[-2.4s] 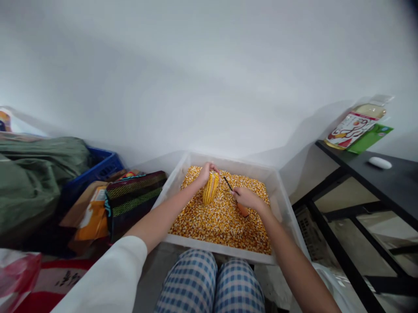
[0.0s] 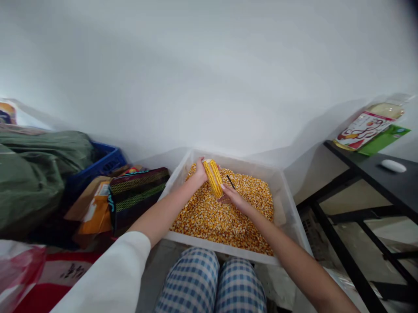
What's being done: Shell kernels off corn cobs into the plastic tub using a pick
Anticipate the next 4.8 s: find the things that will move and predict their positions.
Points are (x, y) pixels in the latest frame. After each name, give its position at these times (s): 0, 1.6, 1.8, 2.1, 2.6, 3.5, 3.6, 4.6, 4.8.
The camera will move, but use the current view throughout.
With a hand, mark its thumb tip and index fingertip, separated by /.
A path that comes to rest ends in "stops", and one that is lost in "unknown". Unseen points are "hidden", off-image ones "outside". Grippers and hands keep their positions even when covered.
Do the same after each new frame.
yellow corn cob: (214, 178) (213, 187) (215, 189) (215, 188) (215, 189) (215, 189) (215, 189) (216, 192) (216, 195)
right hand: (222, 186)/(217, 186) (232, 185)/(231, 187) (230, 188)/(229, 189) (229, 188)/(228, 189) (228, 188)/(230, 195) (229, 188)/(230, 195) (229, 188)/(229, 195) (228, 193)/(229, 197) (231, 193)/(233, 201)

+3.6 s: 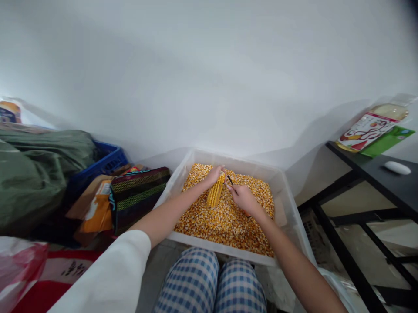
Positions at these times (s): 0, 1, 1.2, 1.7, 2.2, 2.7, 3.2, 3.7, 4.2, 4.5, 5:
left hand: (223, 167)/(227, 177) (226, 169)/(229, 179) (228, 171)/(232, 183) (230, 167)/(234, 180) (226, 167)/(230, 179) (225, 167)/(229, 179) (224, 169)/(228, 177) (228, 173)/(232, 182) (226, 167)/(230, 180) stops
right hand: (230, 189)/(230, 195) (229, 193)/(230, 197) (232, 194)/(234, 201) (230, 201)/(236, 209) (232, 189)/(235, 199) (230, 188)/(233, 197) (230, 188)/(230, 197) (232, 190)/(235, 200) (233, 188)/(234, 198) (232, 185)/(231, 193) (231, 187)/(232, 197)

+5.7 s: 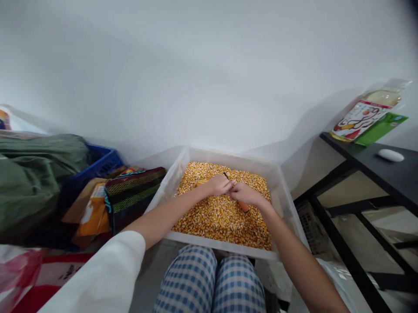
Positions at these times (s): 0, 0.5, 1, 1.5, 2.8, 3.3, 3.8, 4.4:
left hand: (233, 182)/(227, 191) (219, 163)/(224, 176) (222, 168)/(226, 178) (236, 190)/(230, 197) (232, 179)/(225, 190) (217, 159)/(224, 170) (218, 163)/(222, 175) (227, 173)/(223, 184)
right hand: (230, 194)/(231, 201) (226, 181)/(226, 190) (226, 184)/(228, 194) (233, 202)/(234, 207) (229, 193)/(230, 201) (225, 190)/(227, 198) (224, 184)/(226, 194) (224, 190)/(225, 198)

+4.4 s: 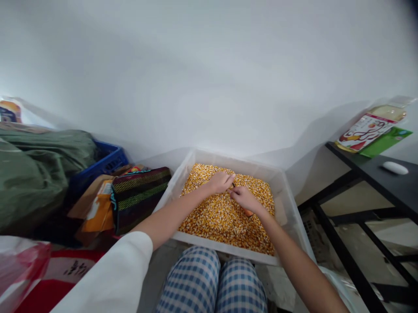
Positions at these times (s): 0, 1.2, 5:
yellow corn cob: (215, 190) (217, 183) (228, 182)
thin dark green pick: (234, 185) (233, 183) (231, 215)
left hand: (235, 176)/(229, 187) (224, 162)/(229, 174) (220, 159)/(224, 162)
right hand: (230, 192)/(231, 201) (224, 201)/(229, 209) (224, 178)/(223, 168)

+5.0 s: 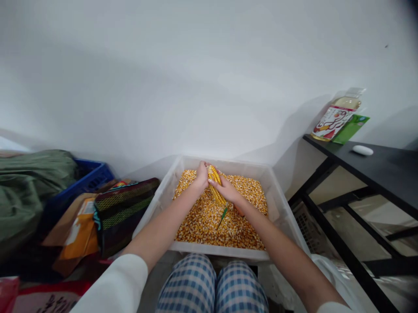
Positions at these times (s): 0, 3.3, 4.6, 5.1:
yellow corn cob: (217, 184) (206, 175) stops
right hand: (211, 180)/(211, 171) (211, 180)/(209, 172) (210, 186)/(208, 171) (208, 192)/(207, 174)

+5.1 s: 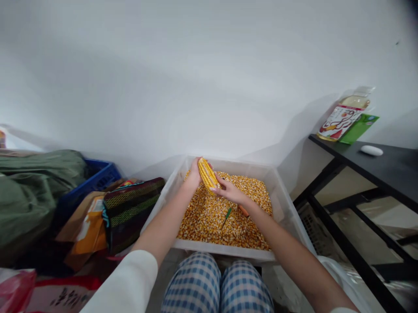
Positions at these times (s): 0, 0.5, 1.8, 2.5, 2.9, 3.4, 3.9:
yellow corn cob: (208, 175) (212, 178) (217, 184) (215, 179) (213, 174) (222, 182) (227, 187)
right hand: (213, 191)/(211, 173) (217, 176)/(212, 173) (223, 183)/(220, 177) (221, 186)/(215, 180) (223, 183)/(218, 178) (222, 173)/(216, 174) (226, 171)/(219, 171)

